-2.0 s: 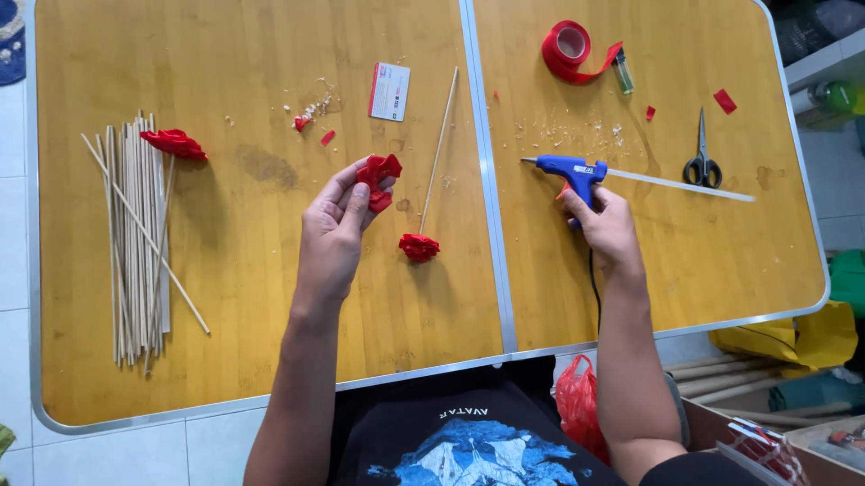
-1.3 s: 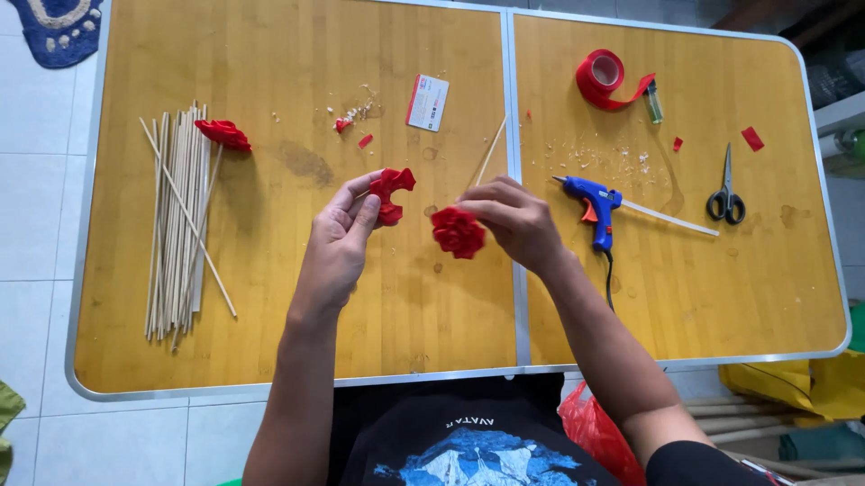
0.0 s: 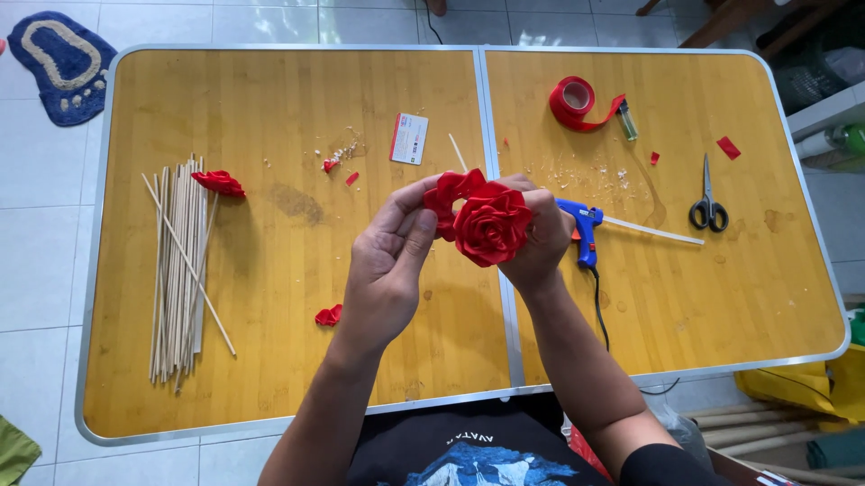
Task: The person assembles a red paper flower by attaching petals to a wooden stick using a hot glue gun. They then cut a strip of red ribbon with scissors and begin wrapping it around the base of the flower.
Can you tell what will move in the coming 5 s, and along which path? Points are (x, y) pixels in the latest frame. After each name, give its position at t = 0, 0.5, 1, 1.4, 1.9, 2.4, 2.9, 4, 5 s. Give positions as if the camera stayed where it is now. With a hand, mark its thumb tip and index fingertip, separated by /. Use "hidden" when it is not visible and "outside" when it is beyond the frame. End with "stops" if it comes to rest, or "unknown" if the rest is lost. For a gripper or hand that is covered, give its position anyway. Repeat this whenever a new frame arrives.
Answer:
red rose on a wooden stick: (491, 225) (482, 221) (481, 217) (481, 212) (478, 207) (476, 203) (477, 199) (471, 192) (468, 196)
left hand: (429, 218)/(446, 178) (432, 216)/(449, 177) (432, 217)/(451, 176) (429, 217)/(452, 174) (435, 211)/(458, 170) (437, 224)/(456, 168) (455, 232)/(462, 163) (455, 217)/(459, 160) (455, 238)/(458, 154)
right hand: (466, 221)/(493, 198) (465, 220)/(490, 194) (466, 219)/(489, 193) (463, 216)/(491, 192) (460, 209)/(487, 188) (465, 201)/(488, 181) (466, 202)/(494, 182) (460, 193)/(486, 183) (461, 196)/(488, 190)

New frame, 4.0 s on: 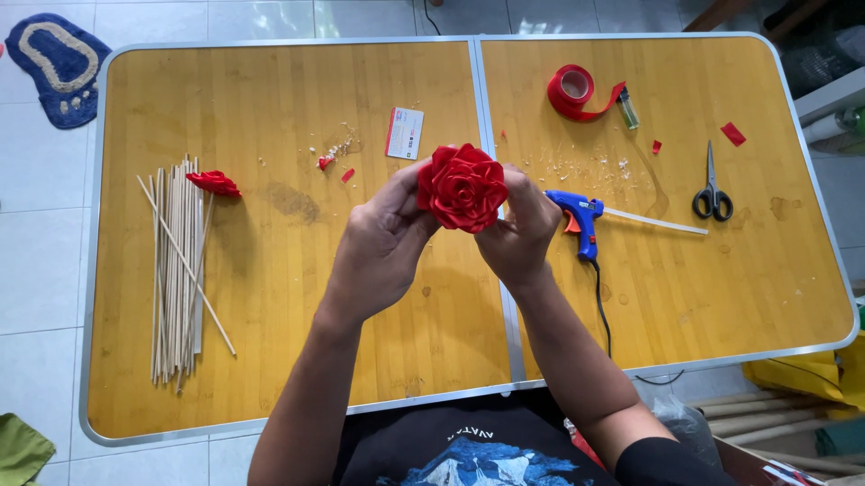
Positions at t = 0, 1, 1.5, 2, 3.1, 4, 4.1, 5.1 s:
red rose on a wooden stick: (462, 189) (459, 193) (462, 192) (466, 182) (468, 179) (455, 177) (450, 178) (440, 193)
left hand: (446, 215)/(448, 157) (445, 237)/(446, 151) (481, 238)/(462, 149) (485, 236)/(446, 132) (406, 179)/(454, 146) (495, 225)/(460, 127) (490, 219)/(456, 123) (494, 213)/(482, 160)
right hand: (452, 189)/(478, 179) (453, 193)/(481, 186) (453, 214)/(483, 185) (462, 188)/(487, 181) (464, 181)/(480, 170) (450, 192)/(466, 171) (444, 193)/(464, 176) (447, 194)/(460, 188)

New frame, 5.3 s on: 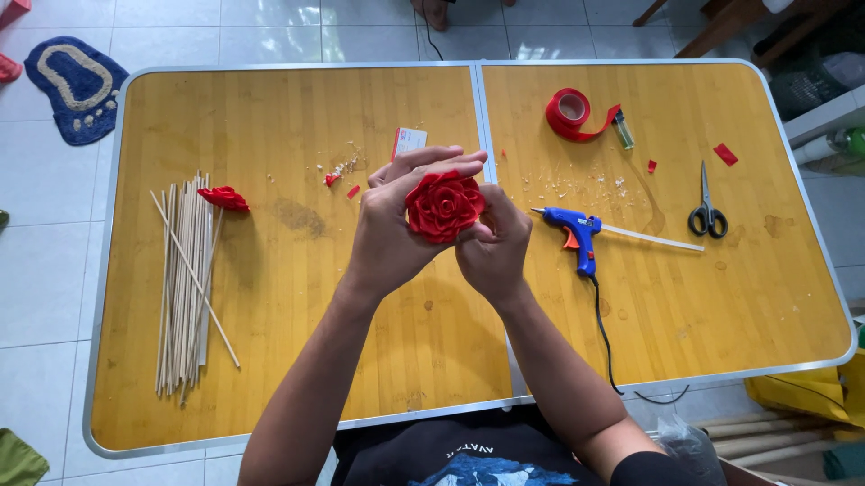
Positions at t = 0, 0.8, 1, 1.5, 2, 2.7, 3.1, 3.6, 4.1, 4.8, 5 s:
red rose on a wooden stick: (443, 207) (460, 186) (464, 184) (455, 198) (454, 208) (455, 211) (456, 211) (456, 213) (455, 218) (449, 217) (448, 212)
left hand: (493, 234)/(478, 168) (489, 255)/(438, 146) (476, 238)/(420, 153) (467, 227)/(423, 183) (471, 225)/(428, 199) (469, 233)/(465, 232) (463, 236)/(467, 233) (465, 237)/(470, 236) (461, 240)/(461, 238) (424, 208)/(415, 167) (410, 200)/(406, 171)
right hand: (455, 208)/(461, 203) (457, 200)/(478, 205) (456, 204)/(481, 203) (446, 211)/(471, 178) (445, 222)/(473, 180) (440, 229)/(467, 188) (443, 225)/(468, 191) (443, 228)/(467, 196) (440, 238)/(463, 201) (442, 224)/(465, 190) (441, 223)/(469, 184)

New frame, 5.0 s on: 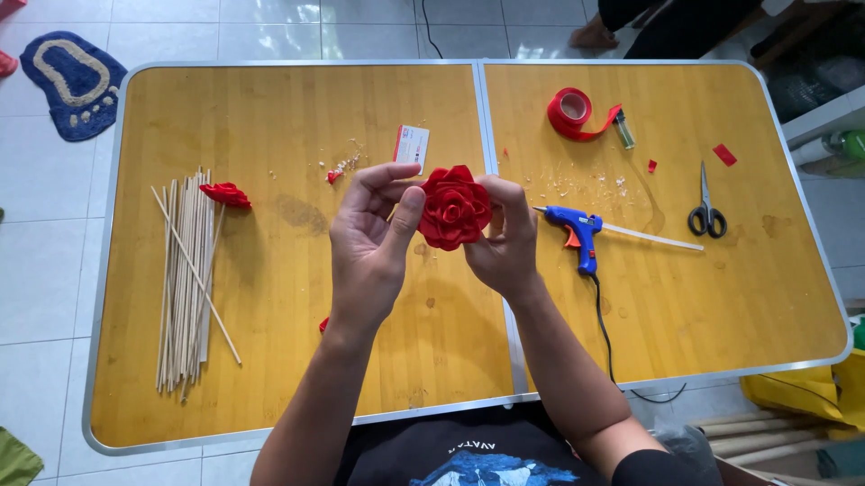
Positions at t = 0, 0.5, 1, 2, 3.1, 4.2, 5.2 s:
red rose on a wooden stick: (453, 208) (450, 198) (449, 189) (440, 182) (437, 197) stops
left hand: (416, 194)/(412, 166) (419, 193)/(417, 161) (459, 265)/(403, 148) (458, 201)/(406, 139) (465, 204)/(452, 160) (461, 216)/(449, 170) (459, 216)/(453, 177)
right hand: (445, 219)/(473, 180) (445, 209)/(482, 169) (444, 205)/(482, 165) (439, 198)/(473, 159) (438, 202)/(446, 189) (429, 213)/(441, 194) (430, 215)/(437, 186)

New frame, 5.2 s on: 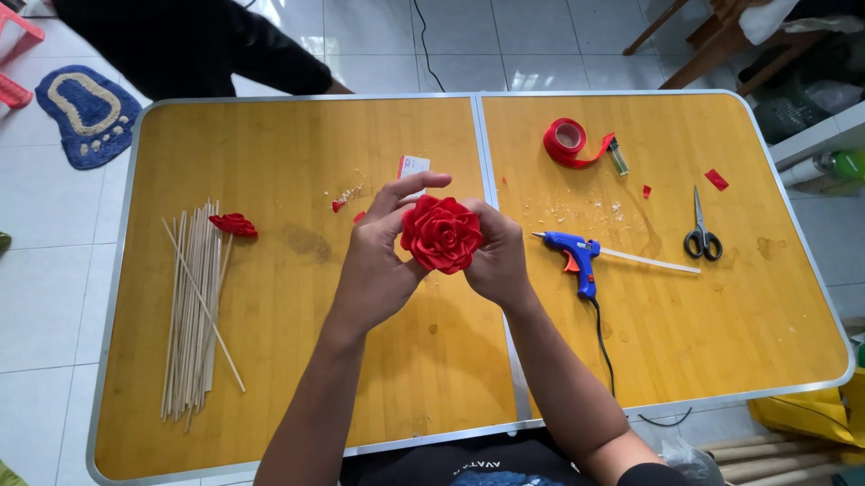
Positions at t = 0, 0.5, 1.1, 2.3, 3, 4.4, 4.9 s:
red rose on a wooden stick: (441, 234) (452, 225) (446, 217) (421, 239) (427, 234) stops
left hand: (461, 247)/(456, 210) (436, 238)/(436, 185) (407, 255)/(417, 192) (447, 255)/(392, 215) (450, 253)/(375, 209) (439, 250)/(392, 194) (416, 222)/(422, 213)
right hand: (433, 244)/(440, 217) (438, 235)/(452, 214) (433, 228)/(446, 213) (416, 253)/(428, 229) (420, 249)/(433, 227) (417, 239)/(428, 221) (417, 247)/(429, 214)

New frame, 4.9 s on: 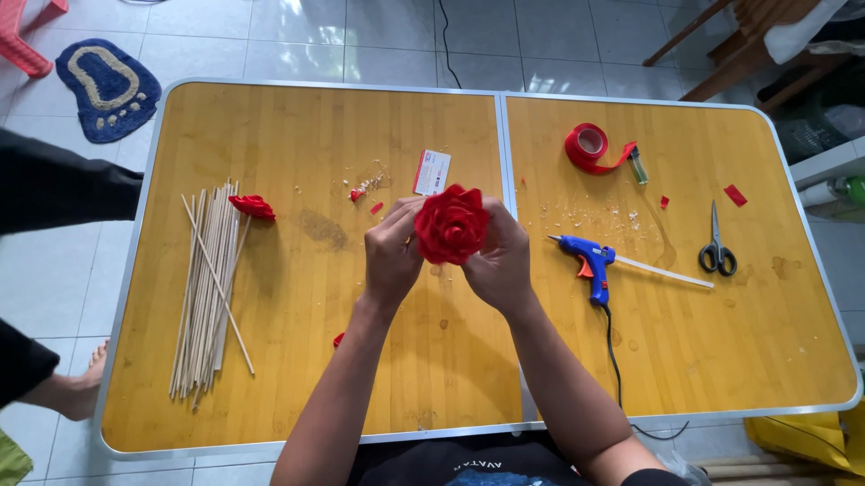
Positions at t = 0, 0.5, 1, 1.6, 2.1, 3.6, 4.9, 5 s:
red rose on a wooden stick: (451, 225) (464, 236) (470, 242) (472, 247) (460, 231) (448, 238) (452, 231) (453, 230)
left hand: (439, 216)/(446, 208) (450, 233)/(456, 216) (443, 244)/(453, 224) (441, 244)/(455, 231) (431, 261)/(449, 211) (435, 250)/(435, 225) (425, 210)/(443, 202) (423, 209)/(442, 202)
right hand: (439, 241)/(454, 209) (424, 254)/(440, 191) (416, 266)/(430, 213) (416, 250)/(436, 234) (407, 261)/(446, 164) (408, 270)/(425, 203) (433, 253)/(443, 207) (433, 252)/(443, 216)

